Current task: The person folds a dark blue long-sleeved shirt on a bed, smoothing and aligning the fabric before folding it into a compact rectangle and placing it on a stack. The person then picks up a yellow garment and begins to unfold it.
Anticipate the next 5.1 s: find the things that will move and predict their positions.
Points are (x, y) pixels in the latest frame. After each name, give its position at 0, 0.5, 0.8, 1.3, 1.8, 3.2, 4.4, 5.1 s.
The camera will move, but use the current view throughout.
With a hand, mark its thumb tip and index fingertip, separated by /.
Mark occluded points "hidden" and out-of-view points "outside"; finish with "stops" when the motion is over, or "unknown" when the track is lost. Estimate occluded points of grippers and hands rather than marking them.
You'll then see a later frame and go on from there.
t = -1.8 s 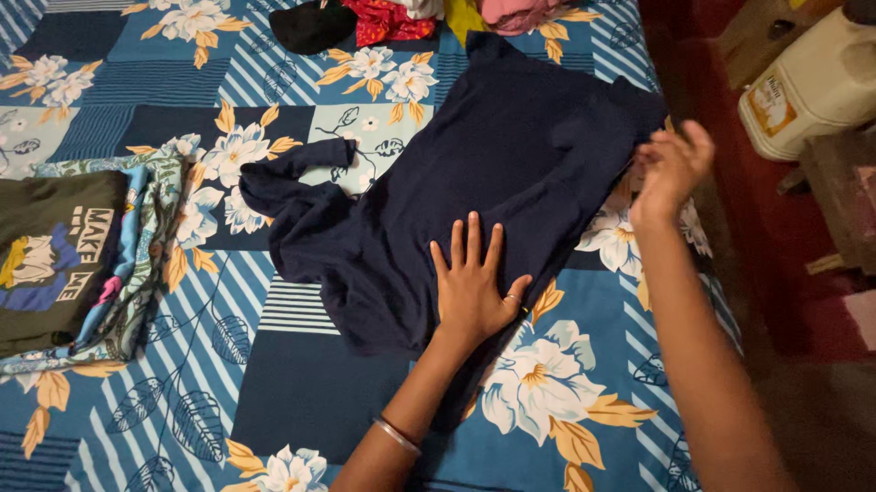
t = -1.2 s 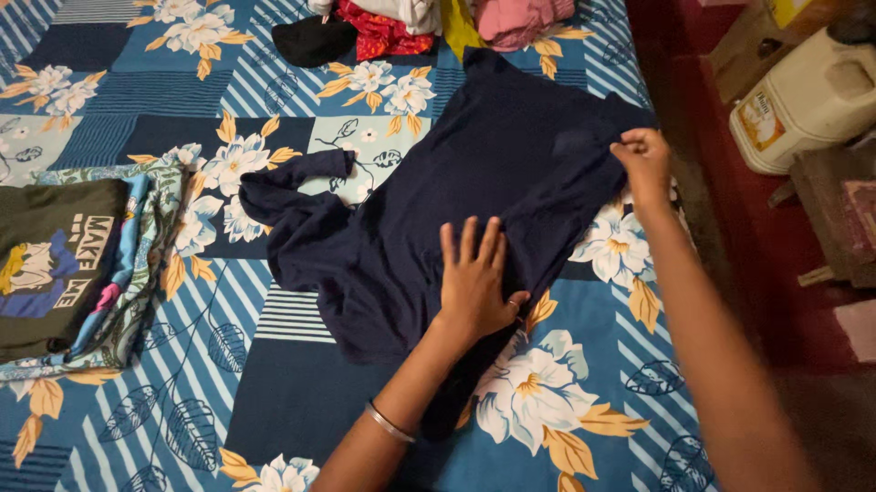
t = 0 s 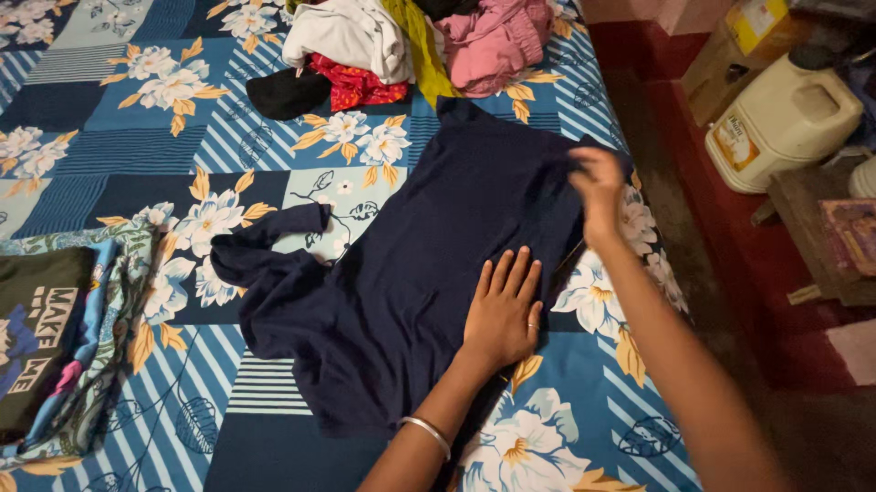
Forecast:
dark blue long-sleeved shirt: (438, 260) (439, 255) (426, 254) (430, 251) (436, 251) (454, 240) (450, 266) (450, 266)
left hand: (539, 306)/(535, 259) (557, 310)/(549, 260) (561, 311)/(545, 259) (575, 330)/(564, 265) (570, 303)/(546, 246) (451, 287)/(431, 280) (506, 354)/(494, 349) (487, 347)/(495, 341)
right hand: (568, 186)/(571, 161) (600, 151)/(625, 137) (589, 172)/(595, 144) (573, 165)/(607, 136) (632, 164)/(650, 141) (566, 156)/(587, 130) (538, 253)/(561, 209) (537, 310)/(533, 308)

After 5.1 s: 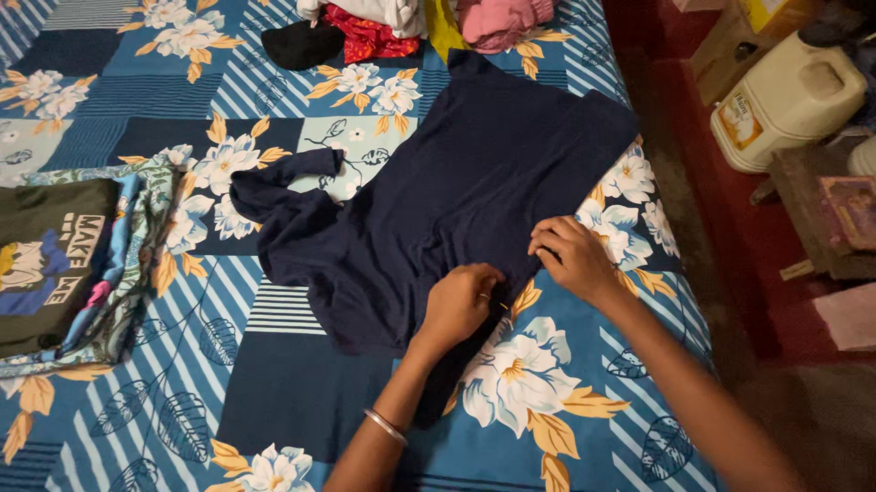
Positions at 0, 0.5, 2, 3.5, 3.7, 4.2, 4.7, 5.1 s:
dark blue long-sleeved shirt: (458, 209) (454, 205) (450, 212) (449, 211) (447, 211) (450, 209) (439, 215) (435, 216)
left hand: (491, 283)/(499, 278) (409, 238)/(407, 245) (407, 251)/(408, 239) (434, 304)/(415, 258) (418, 315)/(397, 303) (417, 354)/(405, 353) (408, 394)/(394, 381) (403, 409)/(390, 401)
right hand: (538, 252)/(535, 250) (443, 364)/(421, 300) (426, 408)/(403, 384) (441, 310)/(435, 266) (436, 337)/(427, 288) (408, 254)/(411, 244) (418, 304)/(412, 284) (399, 355)/(386, 297)

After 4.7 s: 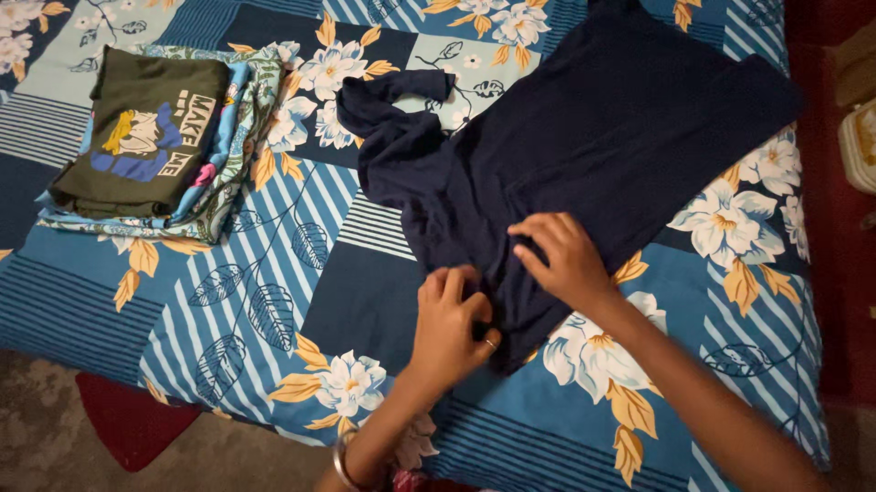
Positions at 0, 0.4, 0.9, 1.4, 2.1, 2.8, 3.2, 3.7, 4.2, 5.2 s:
dark blue long-sleeved shirt: (568, 157) (565, 158) (573, 155) (561, 138) (587, 143) (595, 156) (594, 154) (575, 173) (601, 157) (608, 169)
left hand: (492, 337)/(482, 320) (483, 350)/(471, 339) (367, 136)/(338, 133) (402, 87)/(382, 74) (415, 208)/(420, 161) (402, 216)/(405, 187) (403, 223)/(411, 193) (507, 179)/(482, 152) (531, 169)/(497, 140) (519, 211)/(526, 189)
right hand: (517, 249)/(516, 227) (488, 296)/(487, 235) (413, 211)/(411, 184) (440, 137)/(431, 124) (637, 206)/(691, 161) (645, 271)/(643, 251) (595, 238)/(599, 219) (577, 90)/(579, 72) (592, 18)/outside (645, 24)/(660, 27)

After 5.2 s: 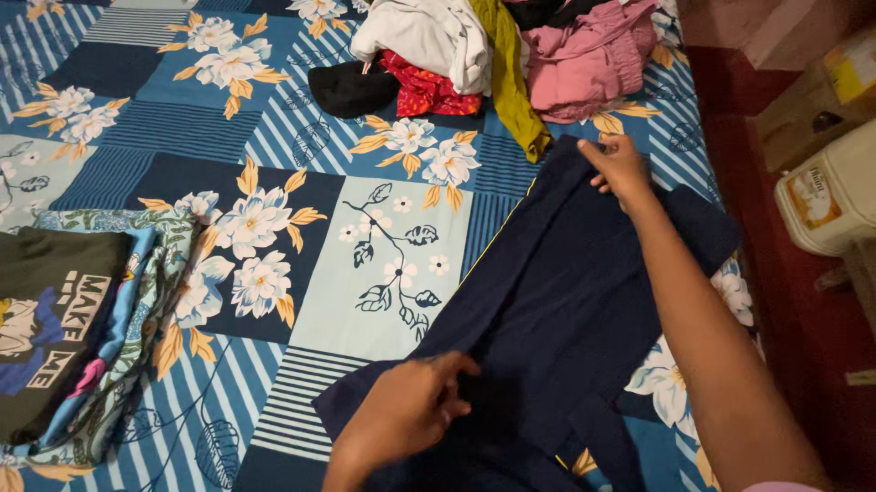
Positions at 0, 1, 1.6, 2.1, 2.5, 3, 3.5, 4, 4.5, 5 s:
dark blue long-sleeved shirt: (561, 321) (566, 322) (574, 335) (537, 368) (533, 391) (541, 387) (536, 394) (531, 355) (527, 371) (535, 349)
left hand: (459, 412)/(467, 378) (466, 357)/(460, 356) (391, 389)/(374, 372) (322, 418)/(312, 397) outside outside/(478, 441) (433, 427)/(423, 424) (428, 410)/(406, 379) (428, 377)/(420, 365) (417, 342)/(406, 334)
right hand: (581, 149)/(596, 149) (619, 168)/(636, 147) (473, 351)/(485, 294) outside/(524, 445) outside (691, 384)/(674, 368) (697, 349)/(669, 331) (617, 257)/(656, 228) (628, 196)/(647, 186) (610, 170)/(629, 159)

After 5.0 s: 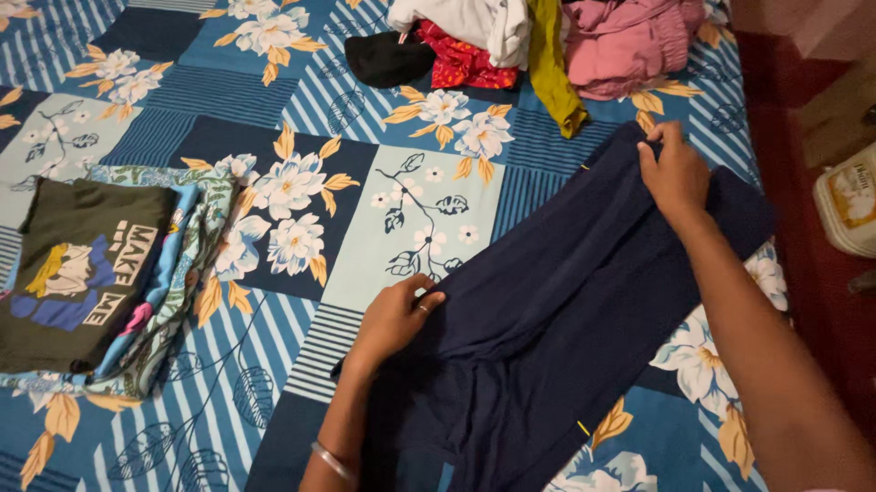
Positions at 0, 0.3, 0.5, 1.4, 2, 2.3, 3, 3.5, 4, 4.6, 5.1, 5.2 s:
dark blue long-sleeved shirt: (554, 314) (571, 309) (559, 314) (554, 305) (553, 303) (553, 306) (542, 330) (558, 323) (561, 301) (565, 300) (550, 298) (534, 317)
left hand: (442, 298)/(431, 290) (448, 292)/(433, 280) (473, 324)/(450, 309) (390, 336)/(392, 327) (355, 339)/(359, 323) (347, 347)/(352, 312) (498, 378)/(464, 293) (612, 253)/(598, 209) (644, 148)/(643, 138) (634, 144)/(609, 115) (621, 156)/(636, 126) (557, 192)/(576, 179)
right hand: (641, 146)/(661, 135) (639, 155)/(663, 136) (580, 203)/(600, 173) (489, 378)/(475, 371) (481, 409)/(474, 383) (477, 399)/(467, 390) (555, 352)/(556, 300) (662, 274)/(677, 245) (736, 219)/(772, 210) (729, 221)/(775, 217) (727, 220)/(749, 201) (671, 274)/(689, 253)

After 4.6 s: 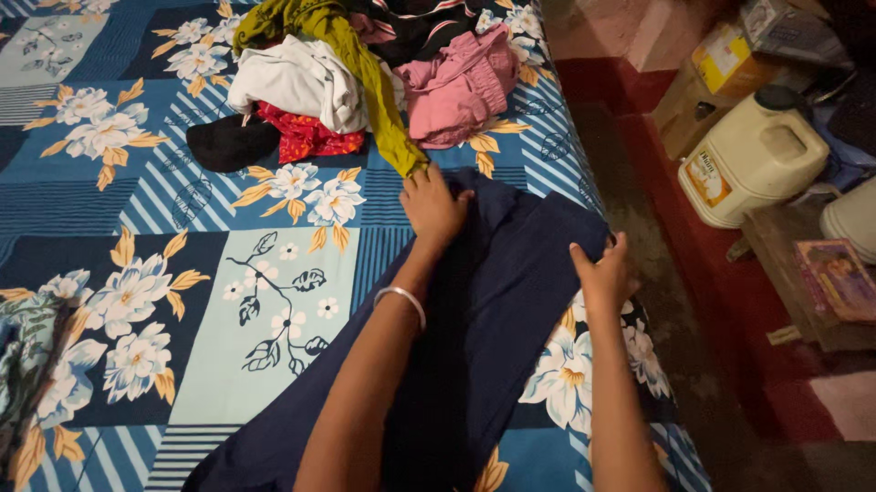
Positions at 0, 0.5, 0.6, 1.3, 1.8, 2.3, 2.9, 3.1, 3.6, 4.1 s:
dark blue long-sleeved shirt: (445, 355) (418, 364) (406, 389) (382, 440) (388, 438) (396, 416) outside outside outside (311, 479)
left hand: (470, 189)/(439, 167) (450, 208)/(456, 177) (401, 254)/(415, 237) (399, 343)/(416, 319) (375, 344)/(390, 333) (419, 287)/(416, 266) (209, 482)/(221, 476) outside (248, 482)/(237, 458) (181, 470)/(184, 402)
right hand: (572, 243)/(610, 230) (552, 252)/(570, 228) (520, 314)/(533, 288) (491, 418)/(454, 381) (539, 399)/(511, 376) (522, 357)/(526, 321) outside outside outside outside/(425, 430)

